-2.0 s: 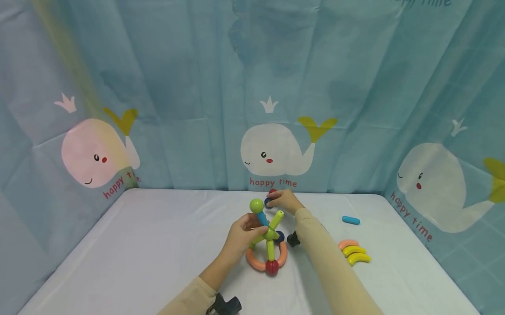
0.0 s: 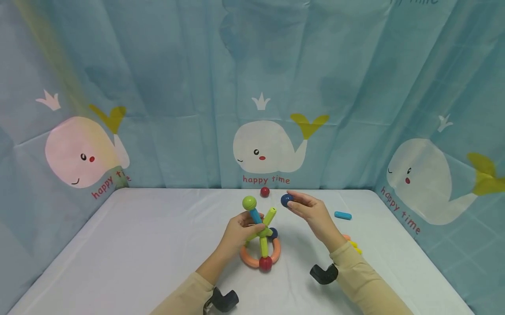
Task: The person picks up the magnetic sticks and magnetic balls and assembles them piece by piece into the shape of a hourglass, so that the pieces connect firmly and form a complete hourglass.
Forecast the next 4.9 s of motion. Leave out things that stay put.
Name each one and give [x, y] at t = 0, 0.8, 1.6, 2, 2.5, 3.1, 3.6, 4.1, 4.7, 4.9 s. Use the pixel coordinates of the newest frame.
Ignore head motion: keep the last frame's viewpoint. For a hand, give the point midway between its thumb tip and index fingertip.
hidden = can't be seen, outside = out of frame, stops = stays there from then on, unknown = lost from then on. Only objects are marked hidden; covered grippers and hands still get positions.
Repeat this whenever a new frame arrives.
curved orange magnetic stick: [346, 237] [346, 237] [346, 237] [346, 237] [346, 237] [346, 237] [346, 237] [342, 240] [320, 213] [307, 205]
right hand: [283, 198] [280, 201] [273, 204] [278, 202] [324, 200] [339, 209] [338, 232] [337, 238] [318, 212] [304, 203]

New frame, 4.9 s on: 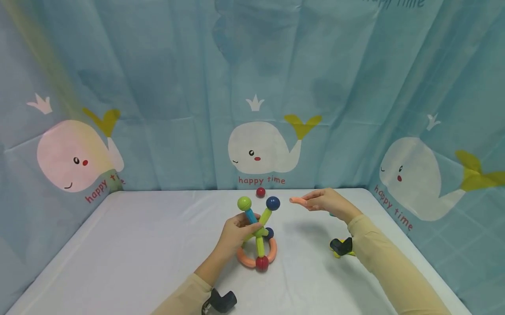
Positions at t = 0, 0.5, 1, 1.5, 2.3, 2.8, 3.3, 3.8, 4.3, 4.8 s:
curved orange magnetic stick: [300, 201] [296, 197] [290, 189] [282, 191] [271, 182] [267, 185] stops
right hand: [299, 202] [297, 198] [290, 192] [283, 193] [269, 185] [264, 188] stops

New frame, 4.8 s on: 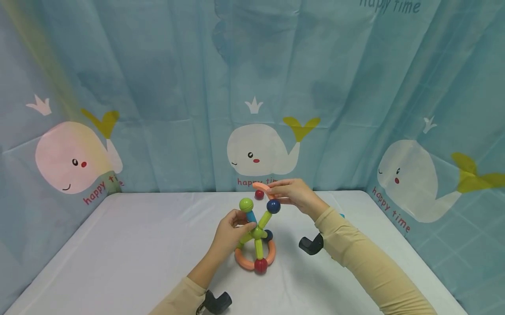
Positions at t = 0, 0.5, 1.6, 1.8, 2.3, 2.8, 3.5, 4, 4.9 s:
curved orange magnetic stick: [264, 187] [261, 189] [258, 195] [258, 195] [259, 196] stops

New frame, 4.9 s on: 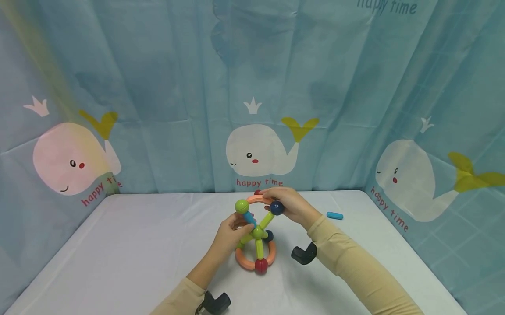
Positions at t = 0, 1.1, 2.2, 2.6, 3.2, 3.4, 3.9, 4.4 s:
dark blue magnetic ball: [277, 208] [277, 209] [268, 201] [265, 199] stops
curved orange magnetic stick: [260, 199] [260, 199] [251, 195] [249, 194] stops
left hand: [248, 221] [257, 228] [252, 225] stops
right hand: [256, 196] [291, 189] [291, 197] [282, 190] [302, 190] [310, 191] [333, 201] [334, 213]

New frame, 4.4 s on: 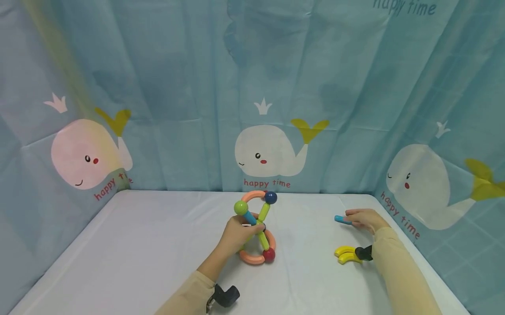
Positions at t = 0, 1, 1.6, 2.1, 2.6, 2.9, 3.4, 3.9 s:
short blue magnetic stick: [342, 220] [326, 214] [300, 210] [291, 211] [280, 216] [275, 217] [272, 219] [271, 219]
right hand: [343, 217] [322, 216] [294, 209] [285, 211] [273, 218] [269, 220] [265, 222] [264, 221]

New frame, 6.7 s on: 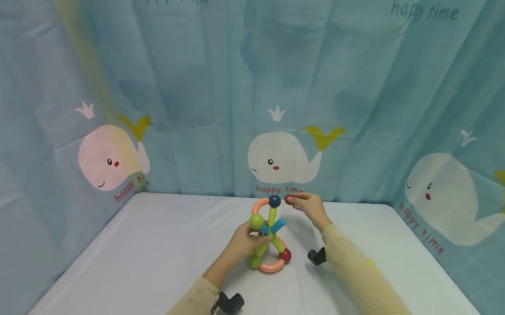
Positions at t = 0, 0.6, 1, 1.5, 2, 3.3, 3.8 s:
red magnetic ball: [289, 199] [291, 211] [289, 212] [286, 215] stops
right hand: [285, 198] [288, 210] [286, 211] [283, 214] [282, 215] [303, 217] [363, 240]

